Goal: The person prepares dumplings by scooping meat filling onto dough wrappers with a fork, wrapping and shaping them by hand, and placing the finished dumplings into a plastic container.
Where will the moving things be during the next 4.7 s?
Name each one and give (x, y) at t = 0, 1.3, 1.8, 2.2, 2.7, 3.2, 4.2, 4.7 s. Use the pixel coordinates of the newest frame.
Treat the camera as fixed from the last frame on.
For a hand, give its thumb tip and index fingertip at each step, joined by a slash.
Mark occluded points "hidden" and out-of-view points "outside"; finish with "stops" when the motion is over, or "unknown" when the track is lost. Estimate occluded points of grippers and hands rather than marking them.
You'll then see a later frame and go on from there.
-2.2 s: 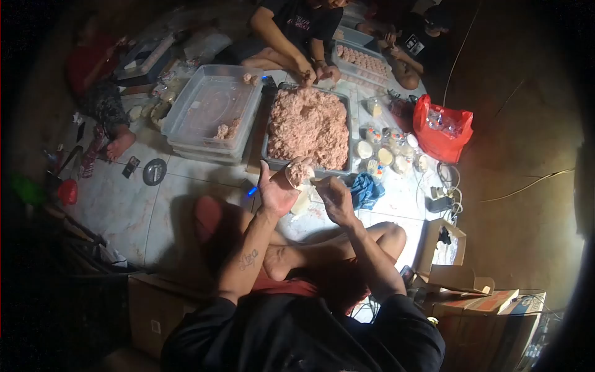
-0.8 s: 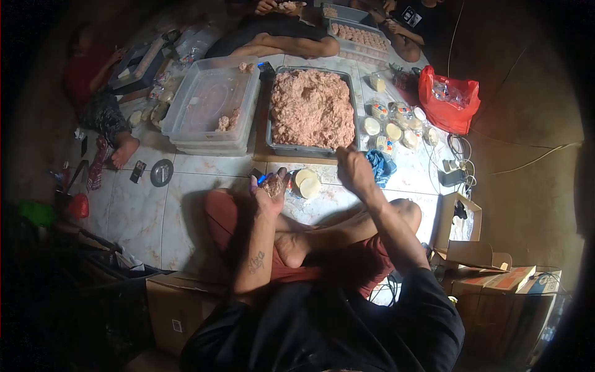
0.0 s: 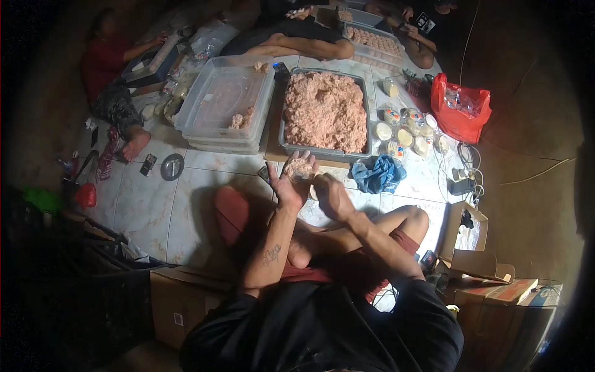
metal fork: (311, 177) (341, 171) (337, 187) (327, 194) (326, 196) (333, 192) (347, 182) (336, 131)
meat-filled dumpling: (297, 170) (316, 191) (310, 181) (308, 181) (305, 177) (305, 175) (299, 174) (289, 185)
left hand: (267, 162)/(297, 152) (330, 200)/(333, 187) (334, 192)/(317, 179) (333, 194)/(319, 178) (328, 194)/(313, 168) (332, 186)/(315, 166) (319, 183)/(308, 170) (311, 194)/(298, 190)
right hand: (320, 183)/(312, 178) (335, 176)/(331, 180) (345, 192)/(342, 188) (328, 206)/(322, 206) (328, 208)/(320, 205) (335, 209)/(327, 206) (359, 185)/(355, 183) (335, 139)/(334, 139)

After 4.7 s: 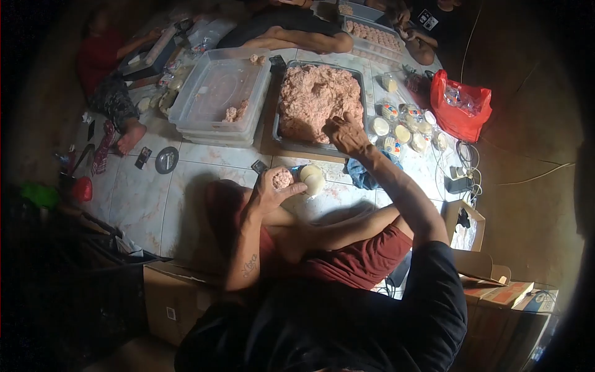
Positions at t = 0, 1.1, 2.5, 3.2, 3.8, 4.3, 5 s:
metal fork: (331, 125) (330, 171) (340, 144) (345, 137) (345, 137) (345, 137) (340, 124)
meat-filled dumpling: (282, 179) (295, 170) (274, 160) (267, 163) (260, 165) stops
left hand: (304, 189)/(290, 184) (307, 176)/(303, 164) (284, 157)/(282, 155) (232, 151)/(231, 147) (214, 153)/(221, 147) (224, 153)/(226, 153) (315, 192)/(317, 186)
right hand: (329, 134)/(329, 133) (348, 176)/(347, 174) (347, 136)/(348, 140) (267, 159)/(267, 154) (273, 166)/(270, 151) (348, 169)/(345, 165) (346, 114)/(349, 118)

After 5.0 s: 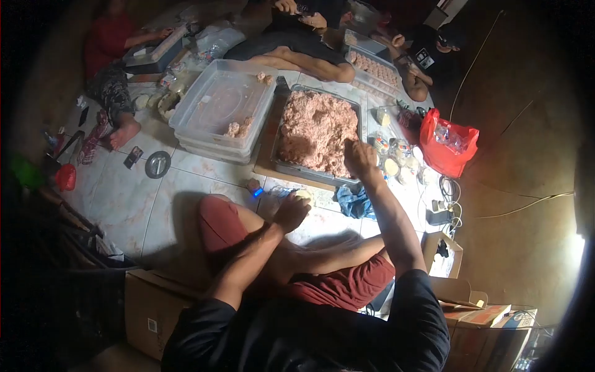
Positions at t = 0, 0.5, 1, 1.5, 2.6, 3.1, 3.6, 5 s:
metal fork: (337, 154) (335, 146) (333, 144) (332, 143) (315, 145) (335, 168) (341, 174) (311, 210)
dumpling wrapper with filling: hidden hidden hidden (300, 198) (297, 198) (297, 189) (277, 193) (291, 195)
left hand: (307, 216)/(308, 211) (309, 212)/(307, 204) (307, 202)/(300, 196) (300, 203)/(296, 199) (301, 195)/(293, 195) (300, 192)/(293, 185) (269, 185)/(267, 182) (266, 169)/(304, 170)
right hand: (347, 146)/(349, 149) (339, 150)/(338, 147) (345, 150)/(344, 149) (338, 140)/(337, 143) (324, 145)/(325, 145) (337, 170)/(341, 171) (323, 201)/(326, 203) (320, 219)/(315, 216)

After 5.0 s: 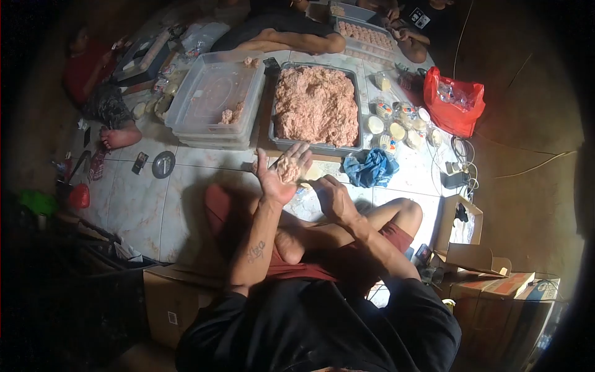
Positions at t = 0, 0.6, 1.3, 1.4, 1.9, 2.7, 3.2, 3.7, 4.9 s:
metal fork: (310, 182) (308, 186) (318, 187) (317, 186) (344, 146) (314, 179) (337, 148) (334, 141) (322, 165)
dumpling wrapper with filling: (288, 170) (287, 177) (294, 183) (299, 188) (295, 194) (291, 186) (286, 186) (286, 186) (305, 187)
left hand: (259, 149)/(298, 144) (257, 163)/(285, 154) (265, 160)/(305, 165) (273, 161)/(312, 171) (274, 169)/(303, 176) (268, 156)/(309, 167) (266, 166)/(294, 169) (264, 165)/(296, 168) (317, 197)/(320, 176)
right hand: (320, 191)/(315, 188) (329, 195)/(323, 191) (330, 194)/(324, 191) (332, 193)/(324, 189) (357, 152)/(353, 148) (332, 183)/(326, 179) (351, 157)/(350, 154) (347, 145)/(347, 143) (315, 178)/(312, 177)

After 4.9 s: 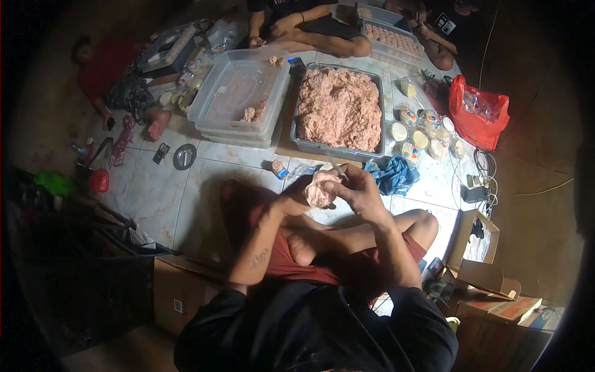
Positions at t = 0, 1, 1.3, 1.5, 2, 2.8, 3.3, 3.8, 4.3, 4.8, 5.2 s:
metal fork: (338, 170) (337, 190) (348, 185) (337, 194) (337, 197) (342, 187) (367, 148) (336, 194) (332, 190) (347, 185) (340, 194)
dumpling wrapper with filling: (321, 191) (320, 177) (308, 179) (312, 173) (314, 177) (322, 185) (315, 184) (325, 184) (321, 181) (316, 185) (316, 189)
left hand: (332, 202)/(337, 180) (343, 189)/(330, 176) (332, 193)/(317, 174) (337, 182)/(320, 165) (338, 194)/(325, 174) (331, 191)/(322, 171) (337, 200)/(325, 178) (341, 192)/(331, 184) (340, 188)/(328, 182) (336, 198)/(326, 183) (336, 195)/(328, 183)
right hand: (330, 183)/(328, 181) (339, 203)/(333, 199) (352, 199)/(346, 198) (340, 209)/(330, 207) (341, 211)/(333, 210) (356, 198)/(355, 194) (378, 159)/(377, 153) (354, 202)/(354, 202) (352, 202)/(351, 200) (362, 200)/(362, 200) (354, 203)/(354, 204)

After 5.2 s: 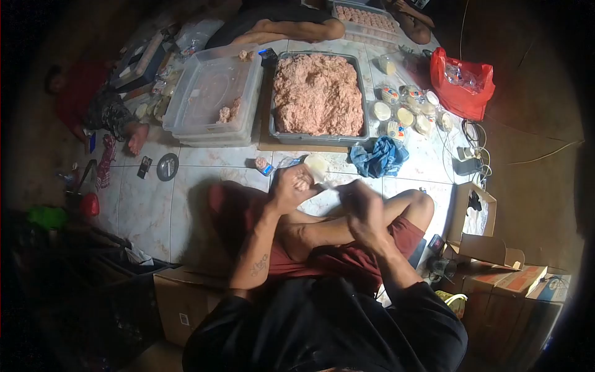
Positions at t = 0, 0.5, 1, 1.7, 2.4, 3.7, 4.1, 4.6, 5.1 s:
metal fork: (327, 186) (340, 180) (335, 145) (327, 107) hidden hidden hidden hidden (342, 110)
meat-filled dumpling: (260, 163) (260, 163) (260, 163) (254, 164) (234, 112) (206, 117) (215, 111) (227, 103) (227, 103)
dumpling wrapper with filling: (301, 183) (295, 179) (291, 170) hidden hidden (289, 160) (291, 159) (285, 157) hidden
left hand: (323, 187)/(313, 176) (320, 187)/(308, 177) (310, 178)/(301, 161) (319, 180)/(310, 185) (316, 170)/(310, 176) (300, 160)/(296, 152) (303, 160)/(300, 155) (296, 159)/(293, 157) (322, 188)/(322, 168)
right hand: (342, 194)/(342, 195) (350, 192)/(351, 190) (347, 149)/(347, 151) (254, 170)/(252, 163) (233, 109)/(225, 112) (191, 123)/(199, 119) (185, 130)/(208, 126) (275, 101)/(275, 97) (369, 114)/(370, 110)

